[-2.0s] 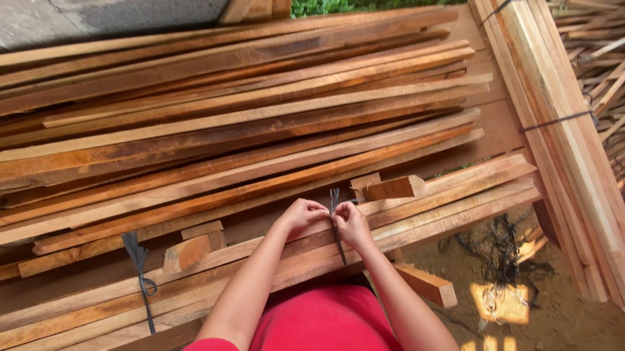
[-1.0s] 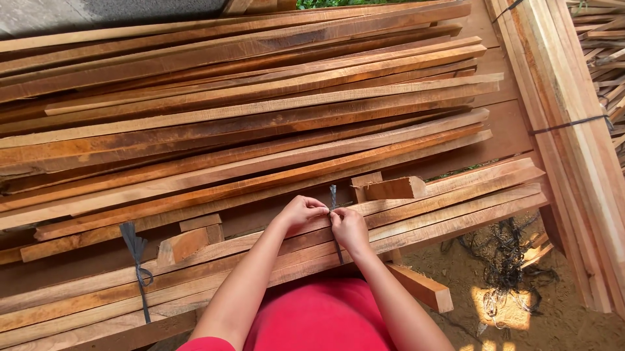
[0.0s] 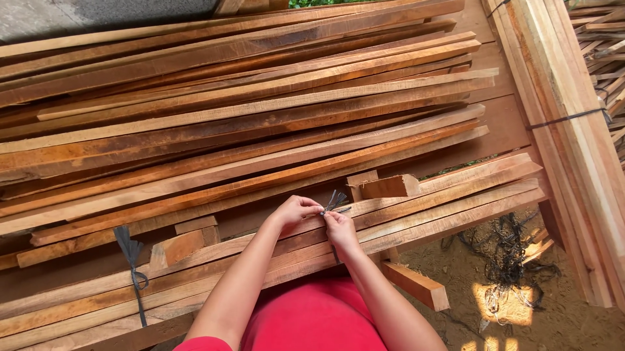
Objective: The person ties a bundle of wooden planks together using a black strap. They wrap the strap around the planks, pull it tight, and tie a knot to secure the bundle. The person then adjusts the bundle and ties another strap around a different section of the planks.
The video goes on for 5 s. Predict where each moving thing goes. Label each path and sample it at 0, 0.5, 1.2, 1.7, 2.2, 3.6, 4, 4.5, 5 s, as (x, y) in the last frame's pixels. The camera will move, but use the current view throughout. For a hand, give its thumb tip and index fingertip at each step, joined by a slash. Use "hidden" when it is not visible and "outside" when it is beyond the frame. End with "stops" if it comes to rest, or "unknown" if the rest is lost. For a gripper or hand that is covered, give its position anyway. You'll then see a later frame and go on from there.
bundle of wooden planks: (285, 255) (285, 255) (285, 255) (285, 255) (285, 255) (284, 244) (286, 243) (287, 247) (277, 255)
black strap: (327, 212) (325, 211) (323, 208) (323, 214) (327, 213) (338, 248) stops
left hand: (323, 211)/(324, 209) (321, 212)/(323, 210) (319, 210)/(320, 209) (319, 207)/(317, 207) (321, 209)/(319, 208) (281, 248)/(261, 230) (285, 247)/(264, 228) (286, 249)/(269, 231) (283, 252)/(268, 231)
right hand: (327, 215)/(321, 213) (316, 219)/(323, 222) (325, 216)/(330, 223) (320, 226)/(327, 233) (318, 220)/(323, 227) (323, 246)/(329, 222) (324, 246)/(331, 220) (290, 232)/(298, 212) (271, 242)/(293, 228)

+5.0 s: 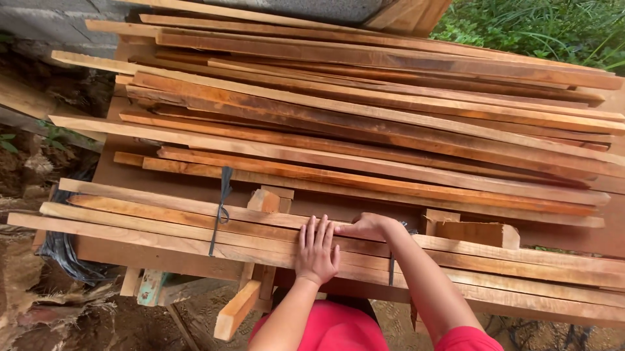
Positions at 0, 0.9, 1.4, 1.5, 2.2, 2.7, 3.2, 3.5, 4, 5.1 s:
bundle of wooden planks: (327, 251) (326, 256) (320, 267) (322, 268) (325, 258) (327, 259) (326, 257) (327, 255) (327, 261) (308, 258)
black strap: (393, 261) (406, 259) (414, 288) (416, 289) (418, 305) hidden hidden hidden (409, 293) hidden
left hand: (337, 248)/(332, 222) (287, 267)/(303, 270) (266, 278)/(299, 262) (268, 276)/(298, 262) (276, 260)/(305, 264) (333, 282)/(329, 234) (326, 277)/(326, 236) (315, 264)/(323, 238) (325, 282)/(335, 290) (230, 270)/(253, 246)
right hand: (334, 231)/(353, 230) (337, 249)/(363, 236) (343, 282)/(361, 248) (346, 281)/(360, 249) (355, 284)/(363, 247) (361, 287)/(378, 248) (359, 285)/(375, 247) (362, 284)/(380, 252) (355, 247)/(364, 253) (258, 241)/(270, 229)

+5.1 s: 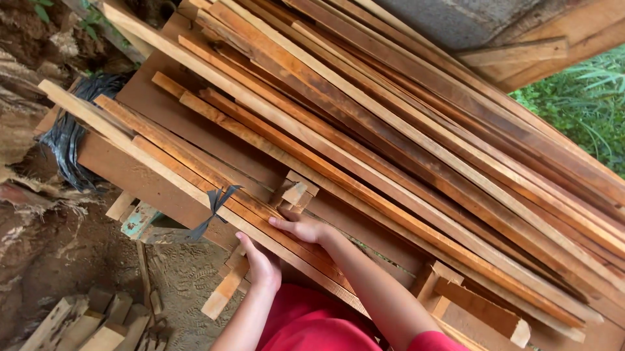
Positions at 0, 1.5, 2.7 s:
bundle of wooden planks: (311, 255) (328, 269) (351, 281)
left hand: (235, 238)/(261, 221) (272, 241)/(292, 231) (356, 295)/(368, 280)
right hand: (273, 221)/(282, 210) (374, 273)/(375, 276) (399, 295)/(393, 296)

